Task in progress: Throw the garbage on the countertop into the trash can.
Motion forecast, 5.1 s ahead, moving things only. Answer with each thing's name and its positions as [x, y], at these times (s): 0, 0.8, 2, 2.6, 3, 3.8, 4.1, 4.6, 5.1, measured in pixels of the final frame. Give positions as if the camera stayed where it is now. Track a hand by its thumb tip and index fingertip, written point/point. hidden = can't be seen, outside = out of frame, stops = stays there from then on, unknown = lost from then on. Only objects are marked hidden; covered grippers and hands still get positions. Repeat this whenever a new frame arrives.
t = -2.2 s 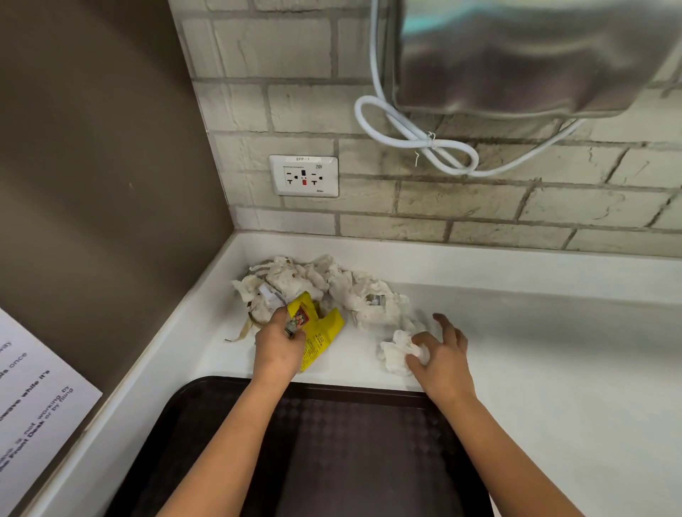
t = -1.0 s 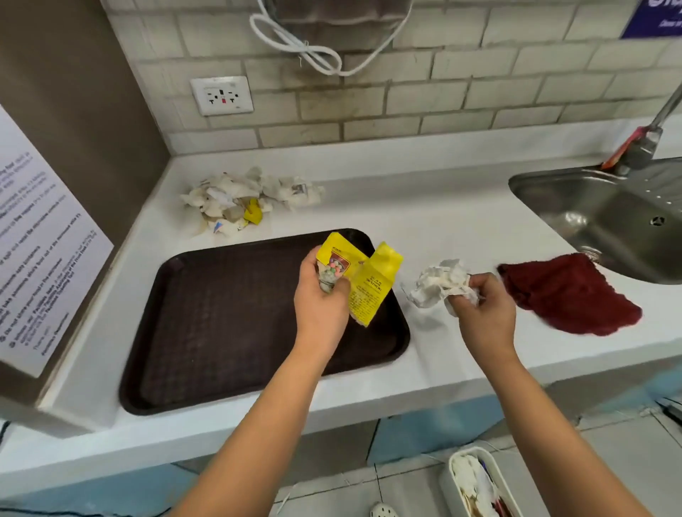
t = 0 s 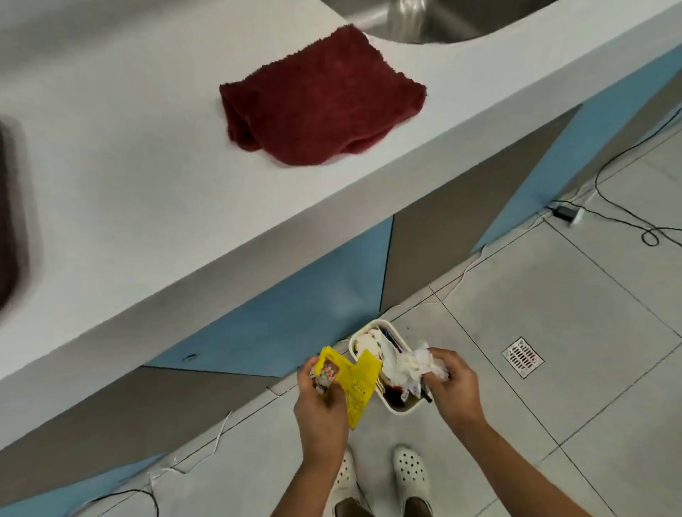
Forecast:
large yellow wrapper: [350, 381] [387, 361] [388, 360] [388, 362] [388, 357] stops
crumpled white tissue wad: [416, 366] [400, 367] [395, 371] [393, 370] [397, 370] stops
black plastic straw: [425, 395] hidden hidden hidden hidden [395, 393] [413, 396] [416, 367] [402, 364]
left hand: [334, 382]/[322, 355] [380, 357]/[382, 348] [385, 372]/[381, 345] [379, 375]/[382, 349] [379, 366]/[383, 347] [378, 367]/[382, 356] stops
right hand: [429, 378]/[423, 355] [393, 378]/[402, 363] [402, 389]/[405, 364] [396, 385]/[405, 371] [405, 388]/[413, 377] [400, 385]/[388, 374] [414, 388]/[396, 379] [426, 386]/[419, 379] [403, 372]/[400, 368]

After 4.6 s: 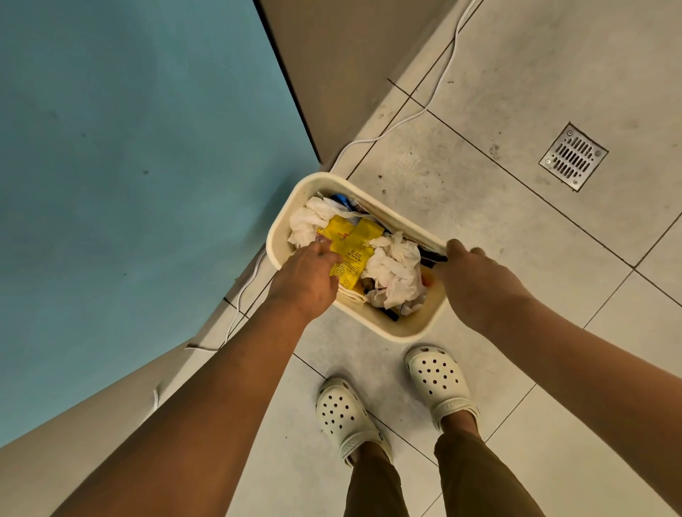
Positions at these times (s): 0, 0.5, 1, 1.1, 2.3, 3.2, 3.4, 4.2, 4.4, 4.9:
crumpled white tissue wad: [393, 273] [393, 273] [393, 273] [393, 273] [370, 271] [400, 324] [400, 324] hidden hidden hidden
black plastic straw: [435, 257] [398, 263] [352, 224] [348, 227] [345, 269] [345, 269] [345, 269] [345, 269] [345, 269] hidden
left hand: [338, 272]/[341, 250] [339, 270]/[340, 250] [337, 265]/[338, 243] [338, 264]/[338, 241] [351, 266]/[345, 214] [322, 282]/[319, 225] unknown
right hand: [454, 277]/[434, 266] [398, 264]/[389, 255] [374, 246]/[359, 206] [375, 248]/[355, 203] [378, 274]/[374, 230] [454, 355]/[411, 299] unknown

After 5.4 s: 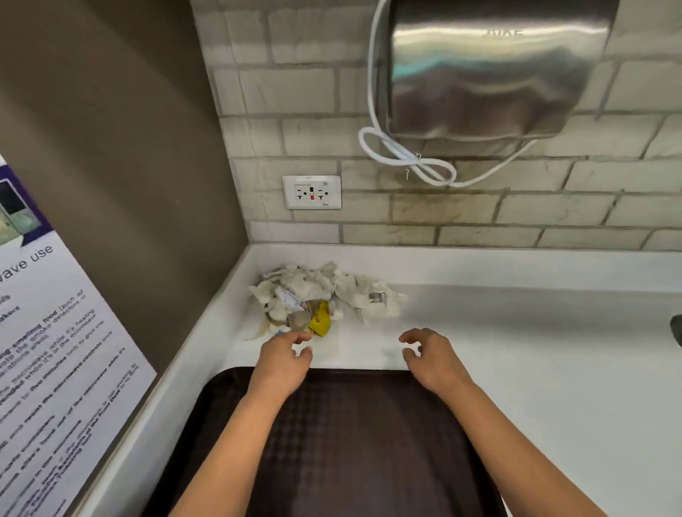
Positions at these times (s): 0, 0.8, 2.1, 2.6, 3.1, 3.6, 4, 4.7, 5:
small yellow wrapper: [320, 319] [323, 311] [342, 334] [344, 304] [413, 338] outside outside outside outside
white tissue with silver wrapper scrap: [376, 300] [386, 315] [387, 330] [414, 315] [504, 349] outside outside outside outside
left hand: [309, 345]/[312, 333] [324, 326]/[317, 308] [342, 323]/[340, 323] [335, 299]/[339, 293] [410, 331]/[416, 324] outside outside outside outside
right hand: [406, 347]/[397, 337] [391, 319]/[390, 312] [397, 329]/[387, 322] [425, 320]/[417, 308] [510, 366]/[504, 346] outside outside outside outside

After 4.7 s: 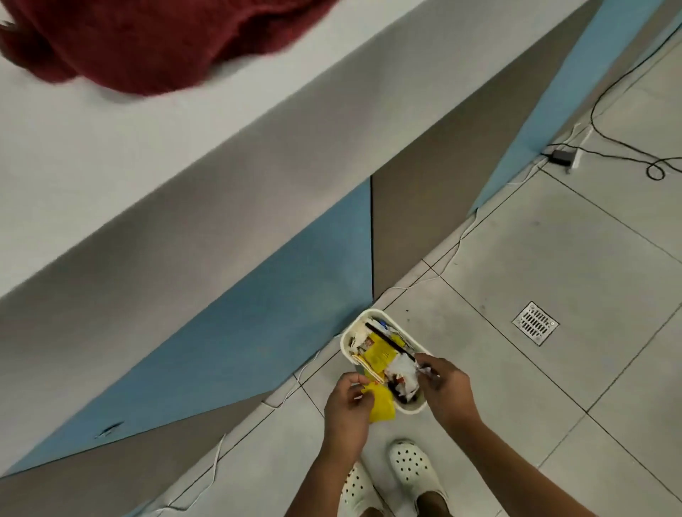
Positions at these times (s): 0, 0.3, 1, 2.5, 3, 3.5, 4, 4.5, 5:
small yellow wrapper: [378, 402] [375, 374] [381, 333] stops
white tissue with silver wrapper scrap: [424, 370] [420, 373] [407, 375] stops
left hand: [369, 399]/[373, 385] [367, 372]/[377, 360] [369, 377]/[371, 367] unknown
right hand: [424, 376]/[417, 364] [420, 376]/[415, 366] [417, 390]/[416, 377] unknown

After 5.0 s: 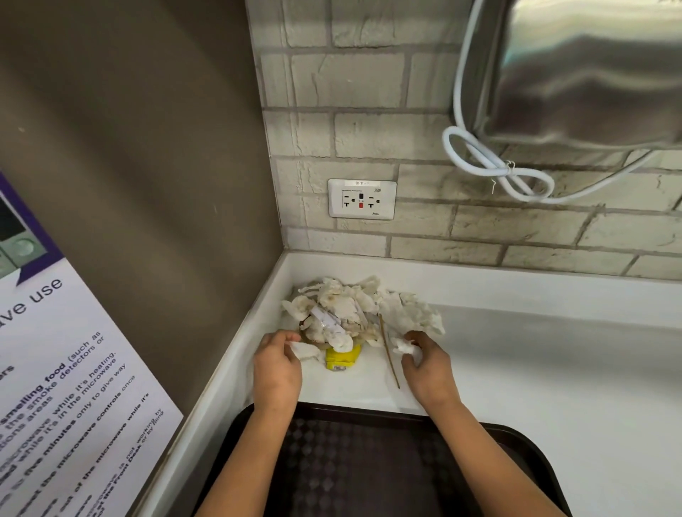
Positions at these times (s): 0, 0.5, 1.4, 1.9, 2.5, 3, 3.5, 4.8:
small white tissue piece: [304, 350] [305, 358] [333, 366] outside hidden outside outside outside
small crumpled white tissue: [405, 348] [404, 356] [466, 410] outside hidden outside outside outside
left hand: [278, 342]/[296, 334] [292, 368]/[296, 360] [345, 358]/[347, 353] outside unknown
right hand: [411, 356]/[403, 339] [407, 362]/[398, 348] [459, 404]/[451, 393] outside unknown

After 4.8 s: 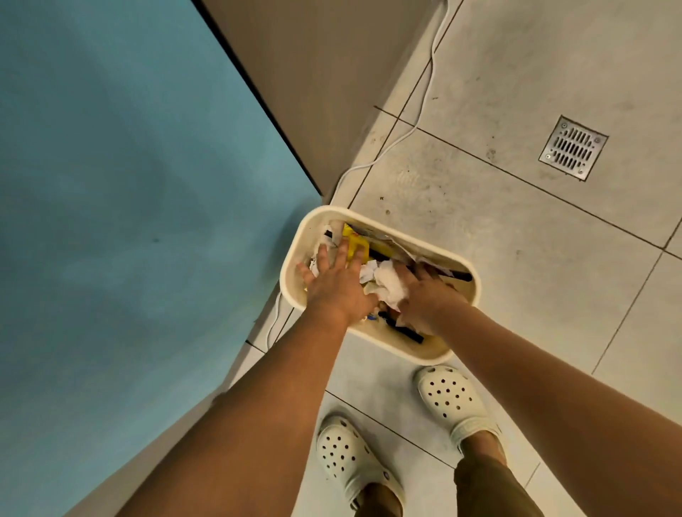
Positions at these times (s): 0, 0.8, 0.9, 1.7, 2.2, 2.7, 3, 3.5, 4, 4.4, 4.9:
small white tissue piece: [371, 277] [388, 434] [388, 434] hidden hidden hidden hidden hidden hidden hidden hidden
small crumpled white tissue: [391, 284] outside outside hidden hidden hidden hidden hidden hidden hidden hidden

